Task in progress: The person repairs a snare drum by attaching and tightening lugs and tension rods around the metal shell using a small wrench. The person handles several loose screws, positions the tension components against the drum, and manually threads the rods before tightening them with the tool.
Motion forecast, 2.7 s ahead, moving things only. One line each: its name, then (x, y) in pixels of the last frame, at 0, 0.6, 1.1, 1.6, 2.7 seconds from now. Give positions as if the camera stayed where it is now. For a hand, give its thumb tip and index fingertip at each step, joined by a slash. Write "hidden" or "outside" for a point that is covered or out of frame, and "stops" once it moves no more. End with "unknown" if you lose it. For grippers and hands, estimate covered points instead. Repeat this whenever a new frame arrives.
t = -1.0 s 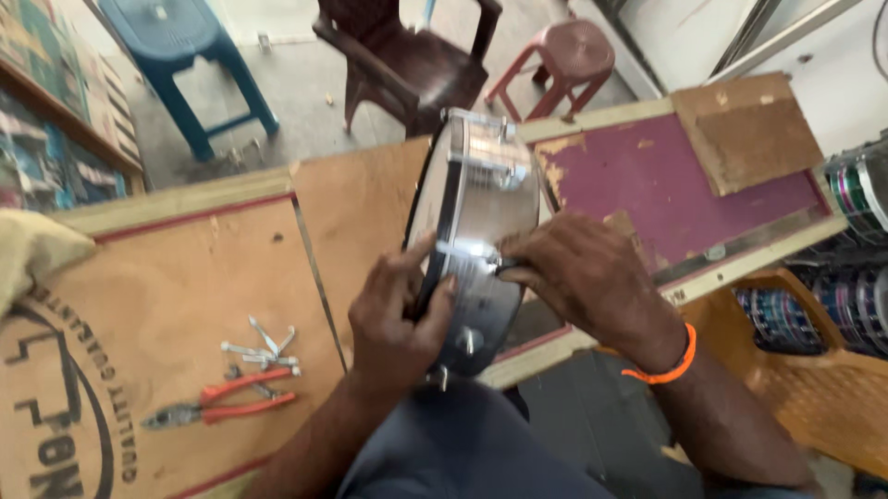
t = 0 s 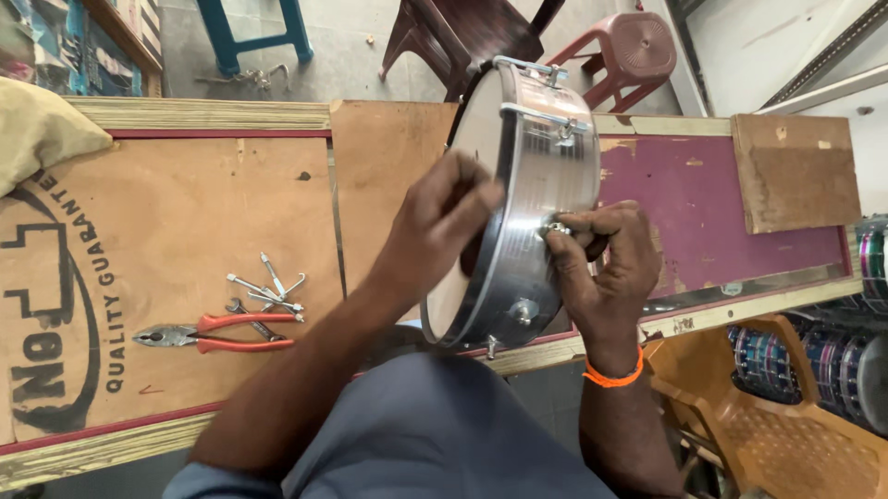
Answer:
metal snare drum: (513, 205) (500, 183) (505, 209) (511, 192) (531, 176)
silver tension rod: (273, 274) (273, 274) (273, 274) (273, 274) (302, 244)
left hand: (500, 190)/(489, 195) (517, 255)/(510, 251) (535, 263)/(508, 255) (504, 236)/(466, 246) (305, 250)/(297, 253)
right hand: (555, 225)/(572, 224) (470, 199)/(524, 100) (405, 139)/(437, 41) (620, 205)/(620, 194) (576, 197)/(591, 197)

